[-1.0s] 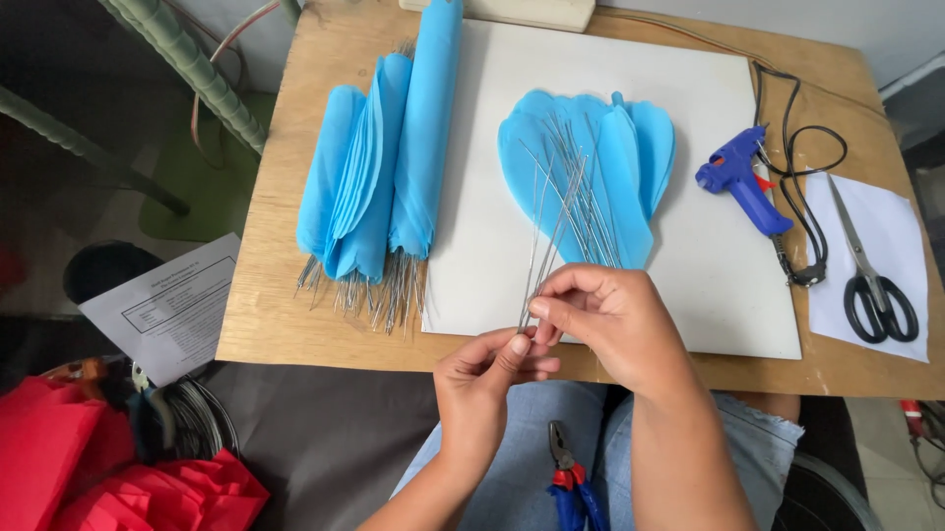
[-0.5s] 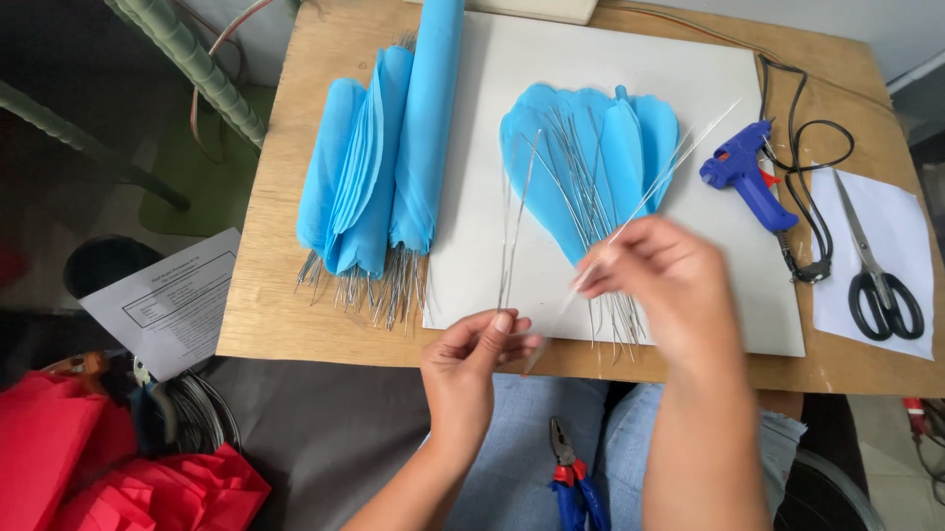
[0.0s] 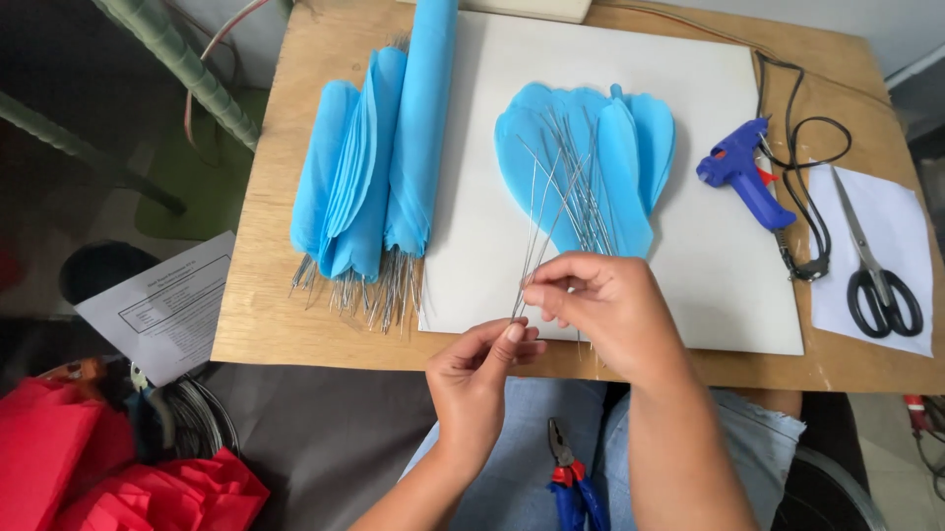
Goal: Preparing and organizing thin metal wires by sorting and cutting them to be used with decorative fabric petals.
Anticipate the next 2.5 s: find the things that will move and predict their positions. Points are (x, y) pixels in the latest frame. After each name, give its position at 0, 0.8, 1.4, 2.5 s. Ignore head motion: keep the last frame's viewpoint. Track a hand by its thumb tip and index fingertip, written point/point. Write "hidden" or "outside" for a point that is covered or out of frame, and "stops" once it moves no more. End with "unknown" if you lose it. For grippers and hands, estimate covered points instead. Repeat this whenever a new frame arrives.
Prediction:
small bunch of thin metal wires: (534, 239) (516, 291) (507, 287) hidden
single thin metal wire: (560, 224) (578, 240) hidden hidden
left hand: (516, 331)/(525, 325) (521, 330)/(516, 315) (510, 334)/(499, 312) (572, 452)/(577, 445)
right hand: (531, 291)/(530, 286) (549, 286)/(550, 293) (587, 240)/(592, 224) (729, 312)/(724, 312)

